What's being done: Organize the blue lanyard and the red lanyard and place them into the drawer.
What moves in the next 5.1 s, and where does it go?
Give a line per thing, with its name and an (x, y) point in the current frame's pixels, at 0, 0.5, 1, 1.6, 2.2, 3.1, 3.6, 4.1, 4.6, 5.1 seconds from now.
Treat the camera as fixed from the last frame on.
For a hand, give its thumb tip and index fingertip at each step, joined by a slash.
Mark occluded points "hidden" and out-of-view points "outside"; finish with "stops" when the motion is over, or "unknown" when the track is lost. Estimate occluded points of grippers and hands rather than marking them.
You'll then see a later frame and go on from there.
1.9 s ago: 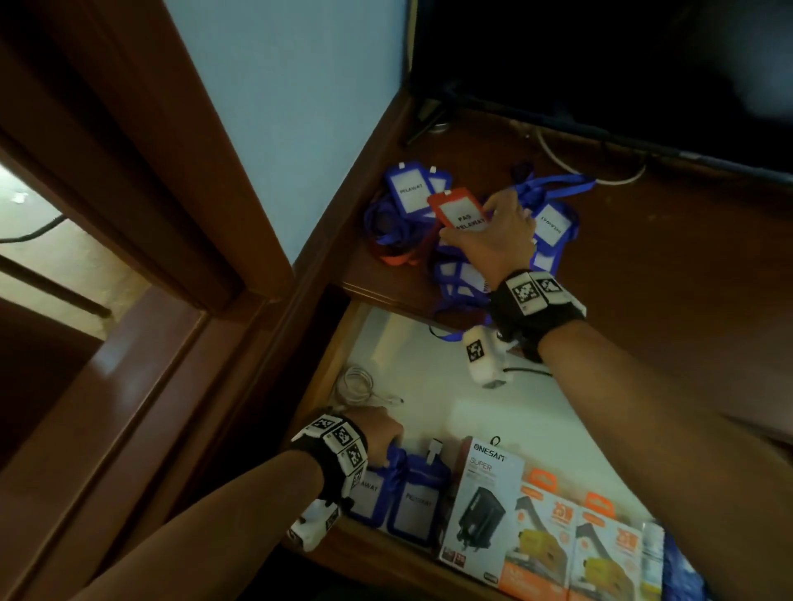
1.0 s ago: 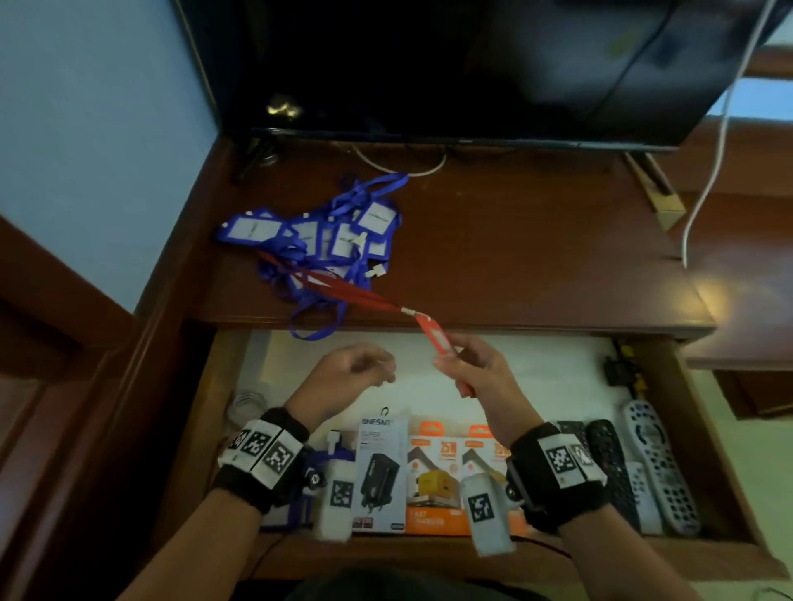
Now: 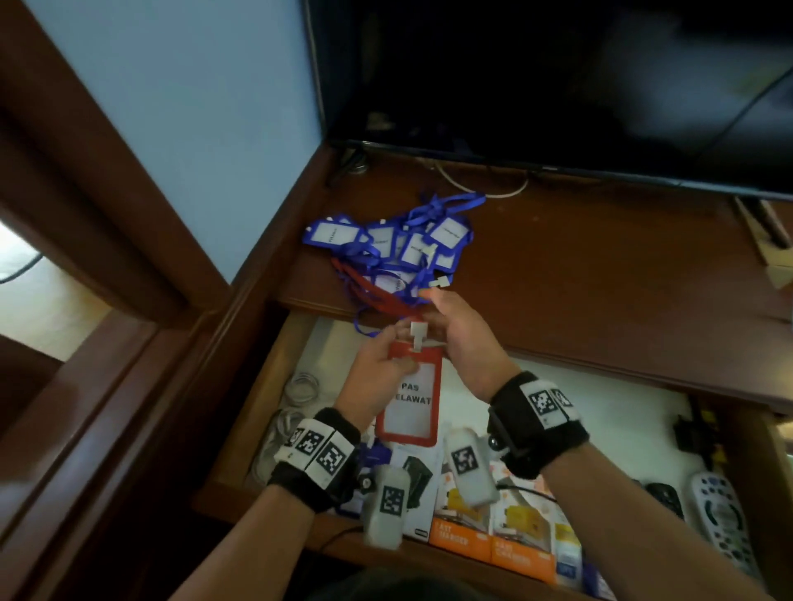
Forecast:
red badge holder with red lanyard: (410, 394) (332, 375) (329, 361) (408, 351) (482, 418) (467, 404) (449, 345) (476, 361) (474, 381) (468, 400)
left hand: (411, 367)/(423, 342) (337, 350)/(336, 335) (338, 332)/(337, 322) (405, 324)/(409, 298) (493, 381)/(499, 370) (468, 377)/(476, 359) (435, 327)/(433, 320) (432, 325)/(447, 326) (444, 358)/(443, 343) (447, 391)/(448, 395)
right hand: (430, 289)/(414, 297) (368, 212)/(355, 212) (473, 122)/(463, 117) (514, 303)/(509, 304) (489, 346)/(482, 362) (501, 352)/(502, 355) (456, 351)/(454, 364) (482, 362)/(483, 361) (479, 360)/(474, 363) (468, 375)/(476, 384)

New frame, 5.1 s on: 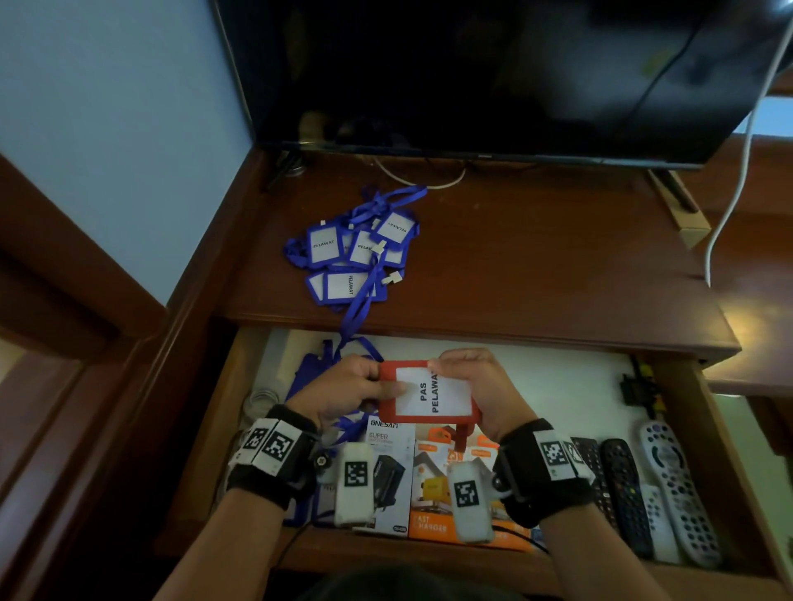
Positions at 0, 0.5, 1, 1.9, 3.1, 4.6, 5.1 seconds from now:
red badge holder with red lanyard: (429, 392) (402, 337) (417, 370) (439, 372) (418, 414) (323, 390) (292, 469)
left hand: (408, 386)/(409, 389) (377, 344)/(382, 345) (393, 367)/(387, 383) (407, 355)/(425, 346) (405, 381)/(385, 395) (285, 378)/(305, 370) (279, 445)/(259, 468)
right hand: (426, 366)/(435, 374) (403, 369)/(405, 381) (397, 387)/(409, 407) (448, 356)/(439, 374) (408, 377)/(420, 403) (312, 367)/(295, 380) (352, 391)/(347, 394)

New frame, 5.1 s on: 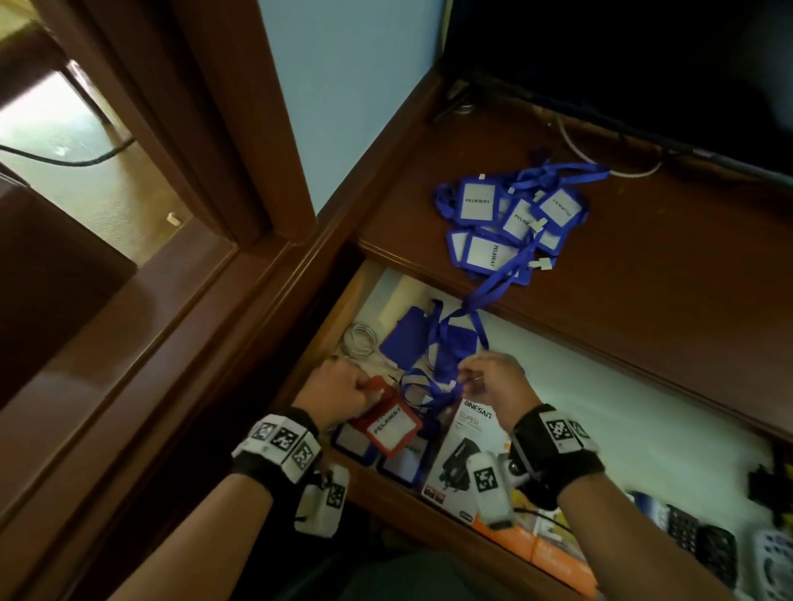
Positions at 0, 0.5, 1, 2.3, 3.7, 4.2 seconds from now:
blue badge holder with blue lanyard: (455, 351) (449, 353) (463, 364) (706, 397) (707, 450) (668, 427)
left hand: (380, 391)/(357, 405) (407, 422)/(389, 421) (403, 421)/(394, 416) (534, 472)/(580, 416) (480, 448)/(477, 409) (507, 481)/(527, 434)
right hand: (464, 367)/(459, 369) (436, 355)/(464, 347) (442, 355)/(490, 325) (741, 383)/(695, 349) (730, 452)/(724, 444) (683, 429)/(668, 446)

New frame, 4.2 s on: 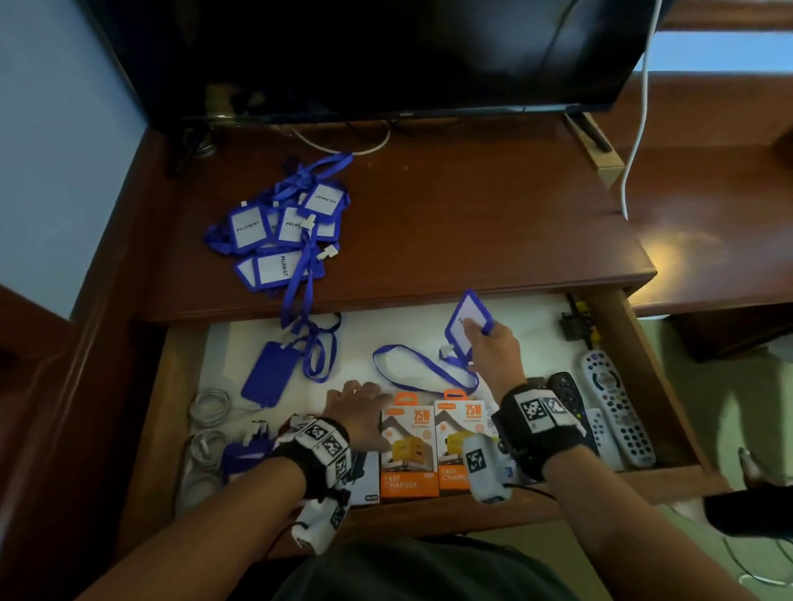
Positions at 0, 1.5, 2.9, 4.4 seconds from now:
blue badge holder with blue lanyard: (468, 326) (434, 333) (407, 316) (370, 332)
left hand: (389, 444)/(392, 395) (408, 388)/(394, 311) (389, 302)/(386, 304) (360, 311)/(347, 278)
right hand: (470, 322)/(467, 340) (438, 325)/(434, 331) (415, 324)/(408, 309) (370, 342)/(366, 338)

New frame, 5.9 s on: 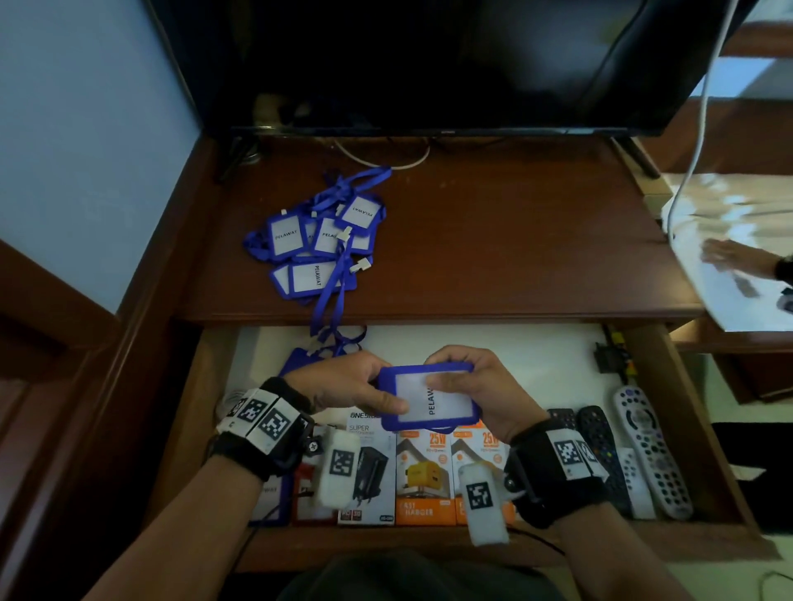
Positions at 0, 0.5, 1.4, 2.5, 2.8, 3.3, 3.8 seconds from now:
blue badge holder with blue lanyard: (429, 397) (412, 342) (425, 408) (394, 323) (378, 337) (408, 415) (419, 412)
left hand: (407, 408)/(413, 398) (383, 345)/(385, 357) (406, 393)/(392, 408) (363, 329)/(370, 352) (360, 343)/(360, 364) (391, 403)/(365, 409) (385, 396)/(390, 401)
right hand: (425, 380)/(427, 372) (417, 371)/(416, 374) (413, 375)/(422, 392) (401, 367)/(407, 387) (384, 383)/(390, 409) (394, 387)/(408, 394) (406, 360)/(412, 375)

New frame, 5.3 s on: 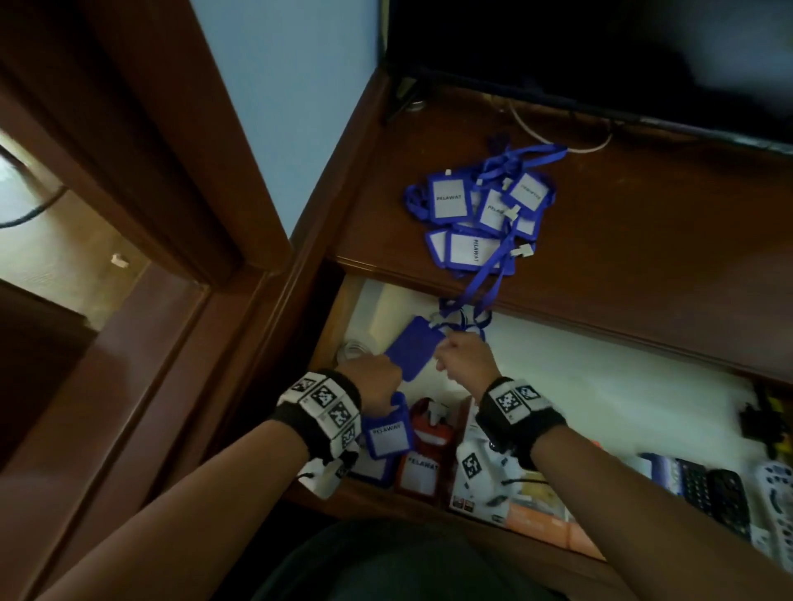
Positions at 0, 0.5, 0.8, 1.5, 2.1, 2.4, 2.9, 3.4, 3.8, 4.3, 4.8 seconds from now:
blue badge holder with blue lanyard: (388, 429) (377, 448) (364, 442) (401, 452) stops
blue badge holder with blue lanyard: (413, 347) (407, 349) (407, 357) (428, 366) (546, 365) (595, 361) (636, 393) (642, 354) (618, 353) (657, 375) (662, 389)
left hand: (396, 401)/(380, 395) (389, 425)/(378, 414) (374, 400)/(381, 383) (447, 344)/(442, 328) (584, 382)/(563, 358) (596, 361)/(589, 331) (652, 386)/(670, 376) (630, 308)/(632, 309) (595, 309)/(593, 301) (622, 368)/(601, 346) (614, 378)/(615, 391)
right hand: (439, 353)/(437, 361) (413, 364)/(404, 324) (423, 370)/(413, 327) (442, 372)/(448, 373) (588, 368)/(591, 334) (659, 361)/(661, 378) (681, 351)/(678, 362) (671, 369)/(680, 395) (643, 370)/(635, 394) (692, 364)/(692, 378) (697, 364)/(686, 378)

